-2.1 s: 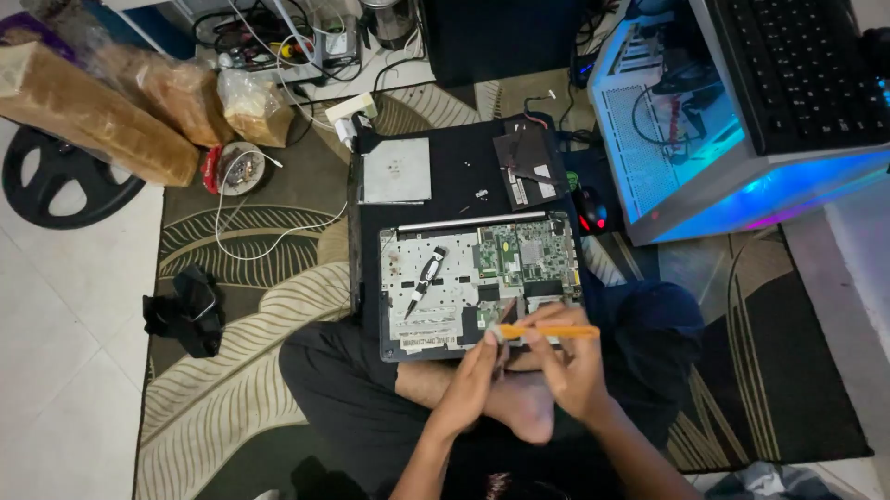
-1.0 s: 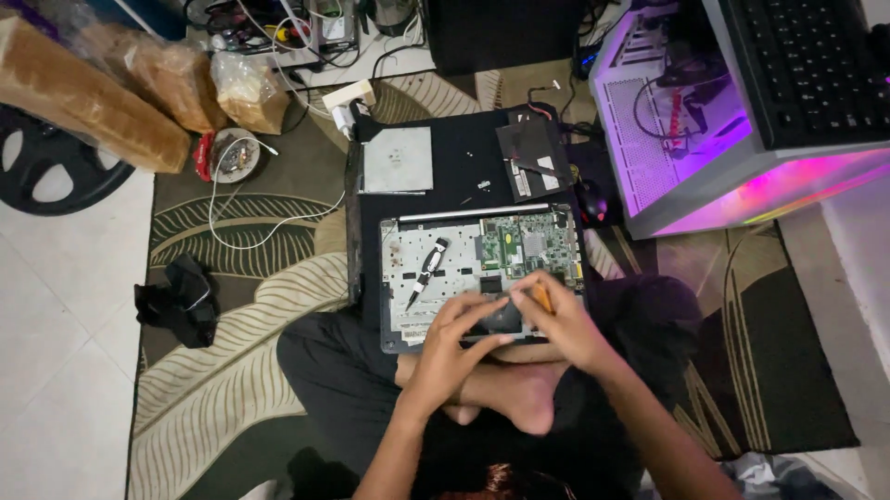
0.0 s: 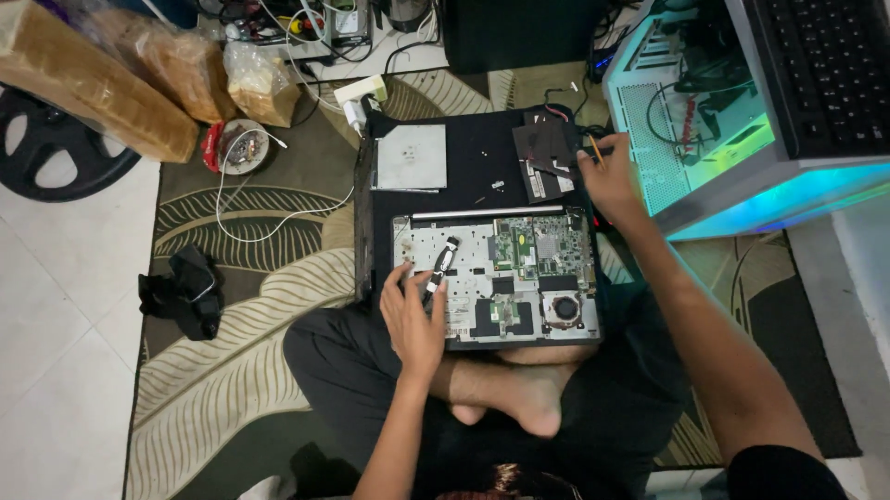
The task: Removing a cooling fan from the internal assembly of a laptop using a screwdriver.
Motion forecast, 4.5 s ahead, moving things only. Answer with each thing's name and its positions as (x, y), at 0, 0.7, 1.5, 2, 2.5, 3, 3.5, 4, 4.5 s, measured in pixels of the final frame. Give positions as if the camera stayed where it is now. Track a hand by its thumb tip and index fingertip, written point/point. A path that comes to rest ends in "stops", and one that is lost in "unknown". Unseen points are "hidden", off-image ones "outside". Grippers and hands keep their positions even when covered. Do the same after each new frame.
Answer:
orange-handled brush: (595, 149) (448, 246) (469, 247) stops
black and silver screwdriver: (441, 267) (418, 264) (480, 286) (676, 310) (634, 299) (619, 311) (614, 323) (619, 332) (619, 330)
left hand: (444, 282)/(432, 276) (408, 286)/(417, 282) (447, 289)/(448, 279) (423, 281)/(431, 285) (551, 301)/(556, 269) (566, 303)/(569, 274) (567, 305)/(568, 275) stops
right hand: (585, 153)/(601, 146) (452, 252)/(449, 245) (475, 297)/(475, 276) (676, 306)/(719, 295) (609, 309)/(672, 282) (592, 314)/(618, 295) (583, 323)/(617, 310) (591, 329)/(629, 319) (587, 330)/(633, 312)

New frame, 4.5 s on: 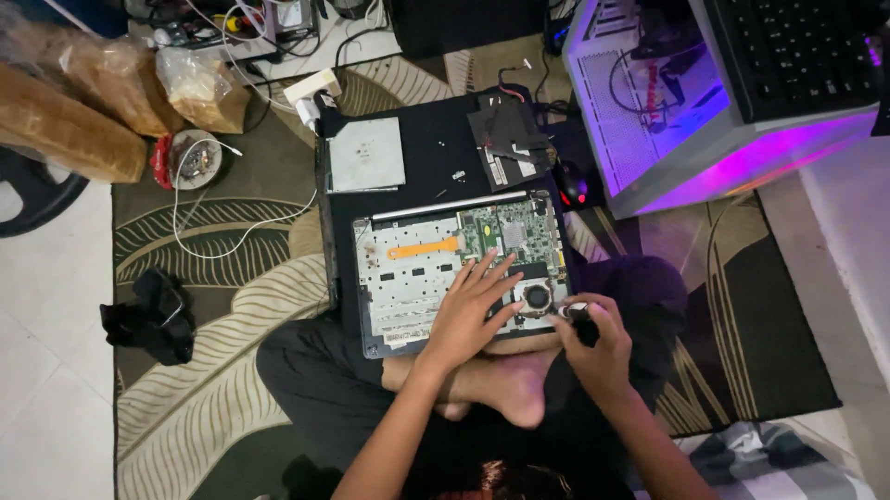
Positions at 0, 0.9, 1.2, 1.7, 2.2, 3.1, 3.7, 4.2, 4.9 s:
black and silver screwdriver: (580, 319) (581, 320) (584, 317) (586, 314) (586, 311) (582, 314) (584, 307) (634, 270) (642, 256)
left hand: (524, 304)/(524, 274) (524, 303)/(525, 272) (524, 304)/(526, 273) (521, 306)/(523, 273) (522, 306)/(525, 273) (520, 305)/(524, 274) (526, 299)/(531, 271) (545, 301)/(547, 288) (533, 246)/(536, 246)
right hand: (552, 320)/(592, 299) (550, 320)/(593, 298) (558, 320)/(595, 298) (566, 319)/(586, 303) (567, 319)/(596, 297) (558, 323)/(594, 299) (564, 315)/(599, 287) (610, 280)/(689, 246) (613, 265)/(695, 233)

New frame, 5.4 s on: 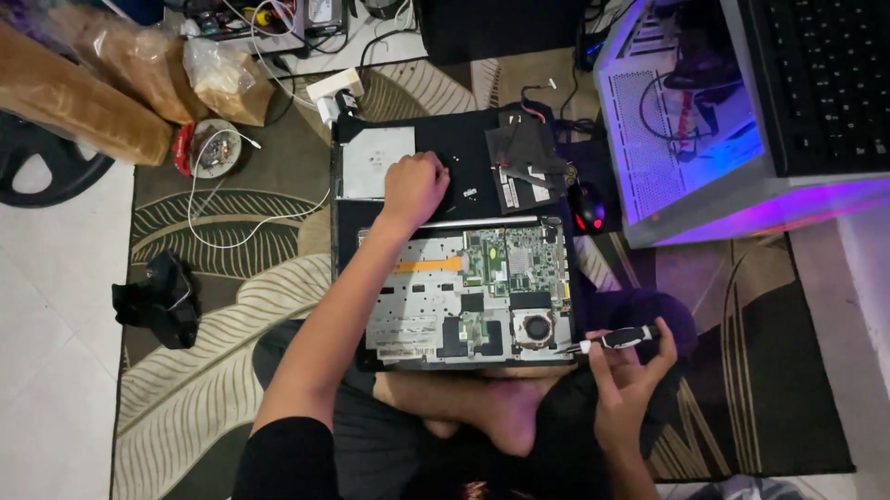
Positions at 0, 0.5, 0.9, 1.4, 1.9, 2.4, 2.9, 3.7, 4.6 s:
black and silver screwdriver: (619, 339) (611, 342) (573, 343) (552, 347) (530, 361) stops
left hand: (440, 173)/(434, 176) (457, 189)/(447, 193) (509, 330)/(516, 318) (513, 332)/(520, 319) stops
right hand: (593, 355)/(654, 320) (583, 357)/(647, 326) (554, 356)/(609, 323) (530, 357)/(577, 331) (512, 365)/(535, 352) (520, 369)/(533, 366) (508, 370)/(527, 364) (514, 369)/(539, 363) (520, 370)/(539, 358)

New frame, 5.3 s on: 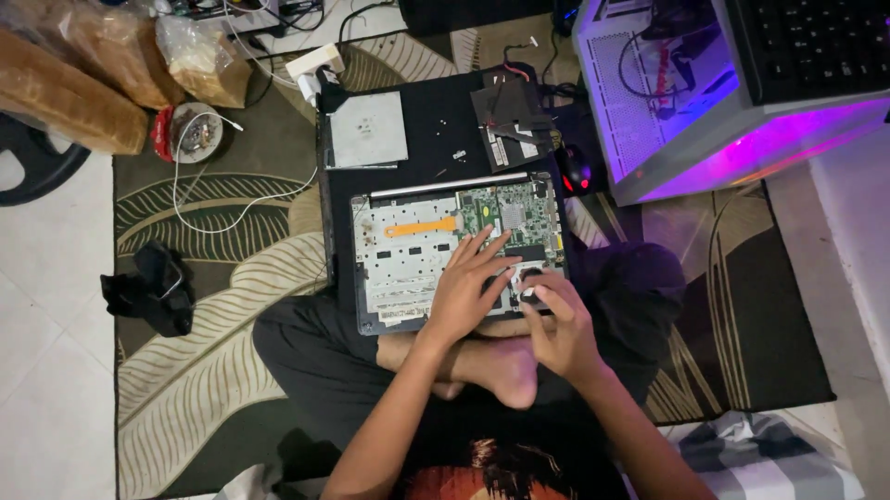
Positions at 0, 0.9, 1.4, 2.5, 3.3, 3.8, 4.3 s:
black and silver screwdriver: (531, 294) (530, 296) (539, 286) (590, 255) (619, 275) (614, 277) (607, 260)
left hand: (513, 270)/(522, 259) (512, 269)/(522, 257) (515, 268)/(522, 252) (488, 240)/(492, 235) (465, 123)/(464, 116) (546, 289)/(539, 232) (533, 287)/(528, 239)
right hand: (518, 303)/(535, 285) (522, 299)/(535, 276) (526, 301)/(553, 267) (582, 261)/(628, 230) (605, 287)/(645, 253) (600, 289)/(645, 252) (600, 266)/(656, 228)

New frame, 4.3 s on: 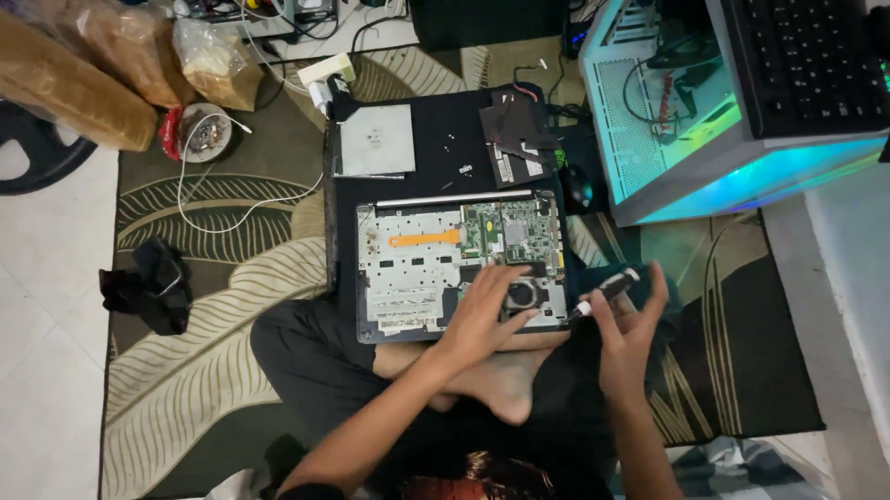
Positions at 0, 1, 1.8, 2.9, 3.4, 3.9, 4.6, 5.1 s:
orange-handled brush: (428, 239) (428, 239) (456, 260) (516, 331) (556, 299) (532, 307) (522, 304) (510, 317)
black and silver screwdriver: (606, 292) hidden hidden (517, 271) stops
laptop cooling fan: (521, 294) (408, 286) (407, 287) (474, 316) (463, 306) (467, 311) (441, 301) (456, 312)
left hand: (532, 313)/(529, 265) (398, 281)/(409, 259) (390, 280)/(408, 261) (444, 305)/(491, 285) (427, 295)/(469, 281) (432, 299)/(475, 295) (428, 290)/(437, 298) (445, 307)/(453, 309)
right hand: (599, 297)/(655, 263) (451, 269)/(438, 237) (455, 267)/(458, 264) (488, 343)/(471, 333) (538, 298)/(539, 292) (518, 311)/(517, 310) (520, 314)/(523, 303) (493, 326)/(488, 320)

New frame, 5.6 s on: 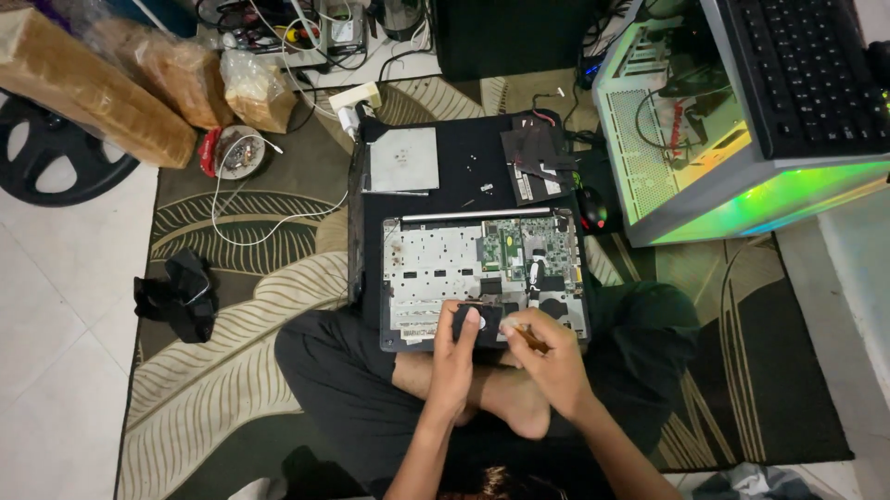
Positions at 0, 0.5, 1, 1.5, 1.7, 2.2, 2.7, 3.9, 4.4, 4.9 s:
orange-handled brush: (531, 337) (529, 340) (519, 337) (522, 346) (524, 343) (519, 324) (501, 345) (506, 341) (572, 299) (578, 313)
left hand: (472, 316)/(476, 309) (474, 318)/(480, 320) (472, 314)/(478, 311) (481, 315)/(484, 320) (473, 310)/(475, 320) (472, 316)/(478, 319) (457, 314)/(470, 309) (456, 312)/(468, 302) (480, 331)/(492, 325) (466, 314)/(482, 290)
right hand: (508, 336)/(505, 330) (509, 339)/(501, 335) (512, 349)/(500, 326) (513, 347)/(504, 342) (513, 354)/(518, 331) (519, 334)/(514, 315) (502, 356)/(495, 333) (509, 354)/(507, 335) (562, 302)/(569, 285) (555, 337)/(561, 274)

